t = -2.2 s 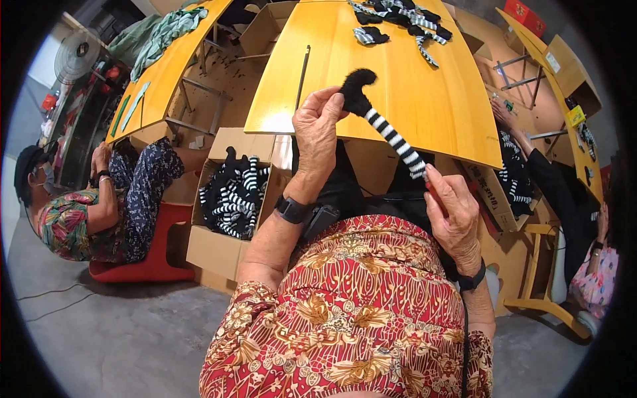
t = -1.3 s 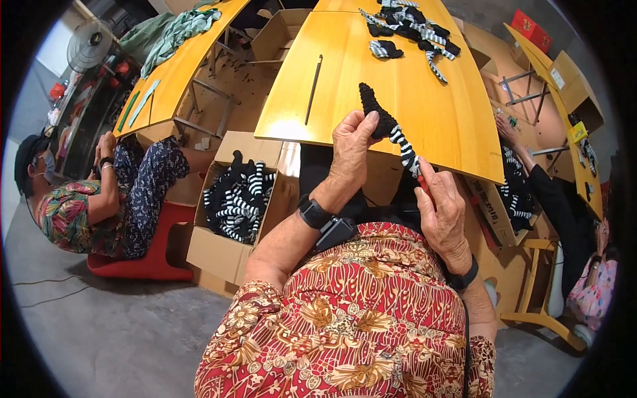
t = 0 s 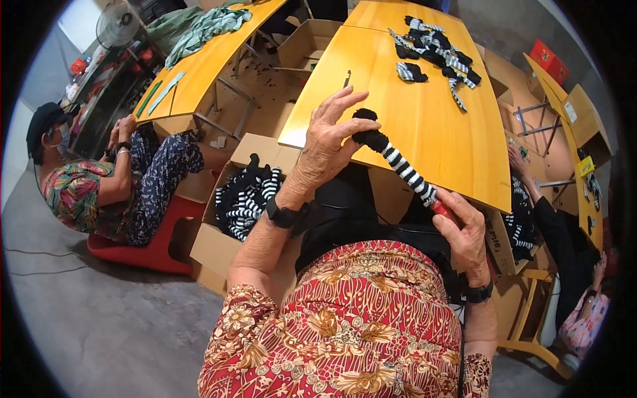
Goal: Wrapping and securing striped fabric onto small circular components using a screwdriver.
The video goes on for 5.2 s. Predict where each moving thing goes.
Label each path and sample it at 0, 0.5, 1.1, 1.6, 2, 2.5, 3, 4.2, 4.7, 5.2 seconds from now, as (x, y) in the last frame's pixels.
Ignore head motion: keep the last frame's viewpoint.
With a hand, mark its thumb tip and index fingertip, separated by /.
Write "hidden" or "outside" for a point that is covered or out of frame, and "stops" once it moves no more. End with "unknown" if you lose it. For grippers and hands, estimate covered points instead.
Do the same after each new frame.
striped fabric leg with black foot: (394, 158) (392, 140) (404, 147) (401, 164) (410, 154) (410, 153) (410, 150) (387, 152) (402, 160) (408, 158)
left hand: (355, 134)/(376, 120) (359, 119)/(363, 120) (369, 121)/(376, 120) (386, 146)/(383, 149) (389, 136)/(390, 146) (390, 137)/(389, 148) (388, 127)/(389, 134) (356, 120)/(366, 111) (374, 131)/(378, 131) (383, 138)/(391, 137)
right hand: (439, 217)/(437, 188) (439, 217)/(436, 191) (445, 216)/(441, 191) (446, 219)/(435, 199) (453, 215)/(442, 195) (453, 214)/(443, 195) (453, 216)/(443, 196) (433, 220)/(429, 197) (444, 217)/(441, 197) (438, 212)/(438, 189)

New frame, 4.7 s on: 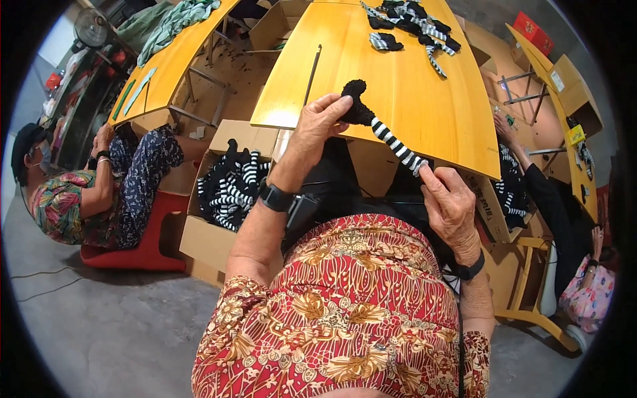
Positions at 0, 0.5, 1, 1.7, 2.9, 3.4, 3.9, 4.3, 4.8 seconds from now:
striped fabric leg with black foot: (380, 129) (386, 128) (379, 132) (380, 131) (332, 117) (346, 123) (392, 148) (398, 162) (395, 166)
red-handled screwdriver: (423, 176) (417, 171) (419, 177) (416, 173) (424, 171) (456, 169) (413, 117) (415, 104) (409, 110)
left hand: (348, 102)/(352, 102) (358, 109)/(367, 108) (337, 99)/(351, 112) (356, 111)/(364, 120) (305, 116)/(317, 109) (335, 124)/(338, 107) (379, 137)/(387, 121) (374, 134)/(377, 117) (386, 137)/(388, 131)
right hand: (430, 187)/(425, 166) (423, 181)/(421, 158) (423, 187)/(419, 165) (421, 183)/(418, 159) (447, 202)/(440, 171) (464, 203)/(465, 171) (406, 159)/(407, 143) (406, 149)/(410, 130) (400, 155)/(405, 137)

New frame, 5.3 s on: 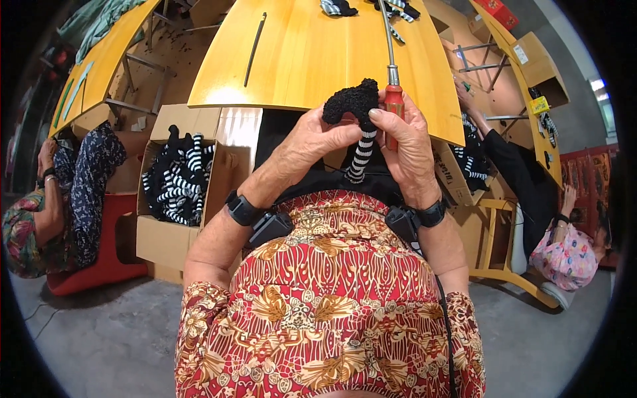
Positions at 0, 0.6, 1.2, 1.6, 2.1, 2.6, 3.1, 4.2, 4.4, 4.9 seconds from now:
striped fabric leg with black foot: (366, 126) (359, 127) (314, 95) (287, 71) (290, 71) (287, 71) (324, 79) (335, 122) (340, 126) (342, 122)
red-handled screwdriver: (392, 68) (393, 58) (397, 56) (394, 161) (384, 157) (386, 161) (378, 137) (396, 178) (399, 178) (395, 173)
left hand: (358, 126)/(362, 109) (352, 151)/(357, 149) (318, 88)/(332, 88) (294, 72)/(304, 67) (302, 72)/(307, 67) (296, 71)/(303, 66) (352, 98)/(346, 82) (306, 98)/(310, 101) (316, 106)/(316, 112) (321, 108)/(312, 119)
right hand: (377, 110)/(381, 93) (377, 95)/(380, 81) (383, 91)/(392, 80) (416, 195)/(414, 169) (401, 186)/(400, 163) (405, 188)/(403, 166) (394, 166)/(395, 129) (396, 185)/(392, 158) (400, 187)/(393, 160) (396, 181)/(389, 155)

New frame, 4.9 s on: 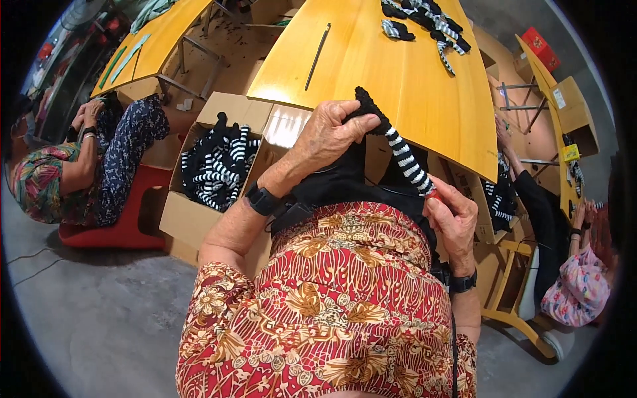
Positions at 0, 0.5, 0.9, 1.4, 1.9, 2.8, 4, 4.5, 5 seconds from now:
striped fabric leg with black foot: (394, 139) (386, 134) (340, 117) (210, 162) hidden hidden hidden hidden hidden
red-handled screwdriver: (433, 195) (428, 191) (414, 178) (447, 84) (425, 97) (442, 114) (390, 91) stops
inside-out striped fabric leg with black foot: (397, 31) (397, 31) (397, 31) (397, 31) (391, 55) (344, 63) (405, 124) (430, 135) (438, 124)
left hand: (379, 122)/(368, 132) (356, 107)/(360, 110) (309, 82)/(317, 79) (206, 164)/(197, 166) (235, 114)/(234, 107) (337, 62)/(339, 58) (400, 127)/(403, 118) (411, 155)/(409, 158) (433, 127)/(435, 129)
right hand: (433, 202)/(430, 178) (426, 201)/(427, 174) (429, 205)/(428, 175) (462, 105)/(459, 94) (445, 114)/(439, 107) (451, 137)/(449, 126) (435, 114)/(434, 111) (470, 115)/(468, 109) (466, 163)/(472, 147)

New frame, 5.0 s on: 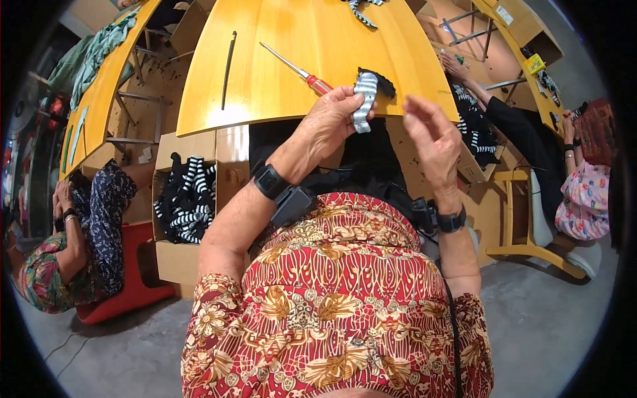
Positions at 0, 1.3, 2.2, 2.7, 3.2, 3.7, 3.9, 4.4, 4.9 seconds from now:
inside-out striped fabric leg with black foot: (366, 88) (383, 100) (350, 155) (348, 154) (350, 150) (336, 136) (336, 133) (343, 134) (340, 130)
left hand: (363, 93)/(368, 93) (375, 105)/(378, 100) (360, 143)/(359, 141) (357, 143)/(355, 143) (353, 139)/(348, 138) (330, 131)/(330, 137) (329, 126)/(331, 133) (337, 128)/(341, 132) (340, 125)/(335, 130)
right hand: (411, 118)/(413, 98) (388, 122)/(388, 114) (387, 140)/(376, 139) (377, 147)/(371, 147) (367, 139)/(366, 141) (351, 134)/(351, 134) (354, 135)/(355, 134) (353, 133)/(359, 135) (354, 126)/(356, 126)

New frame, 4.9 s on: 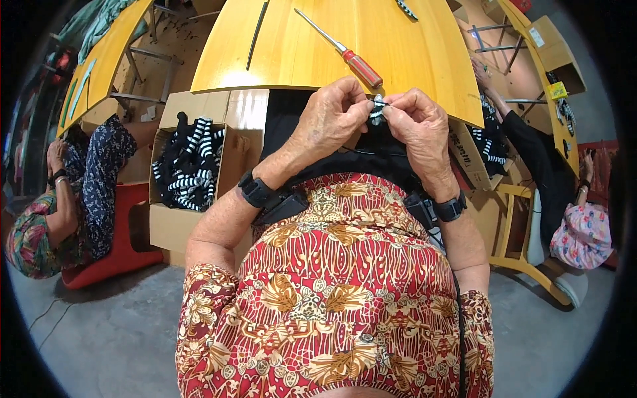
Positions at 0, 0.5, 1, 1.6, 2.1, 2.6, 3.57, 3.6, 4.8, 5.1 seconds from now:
inside-out striped fabric leg with black foot: (377, 109) (376, 109) (375, 124) (375, 122) (376, 114) (368, 96) (373, 115) (373, 115) (372, 123) (364, 132)
left hand: (373, 105)/(365, 109) (368, 105)/(376, 108) (372, 117)/(368, 122) (373, 108)/(368, 112) (373, 116)/(375, 109) (358, 94)/(351, 78) (367, 112)/(369, 111) (366, 112)/(368, 112) (365, 117)/(362, 121) (355, 115)/(355, 120)
right hand: (388, 109)/(389, 110) (392, 110)/(390, 91) (381, 113)/(383, 109) (390, 113)/(383, 110) (385, 109)/(382, 105) (383, 105)/(380, 105) (384, 107)/(386, 107) (384, 107)/(386, 107) (384, 119)/(385, 120) (373, 132)/(374, 134)

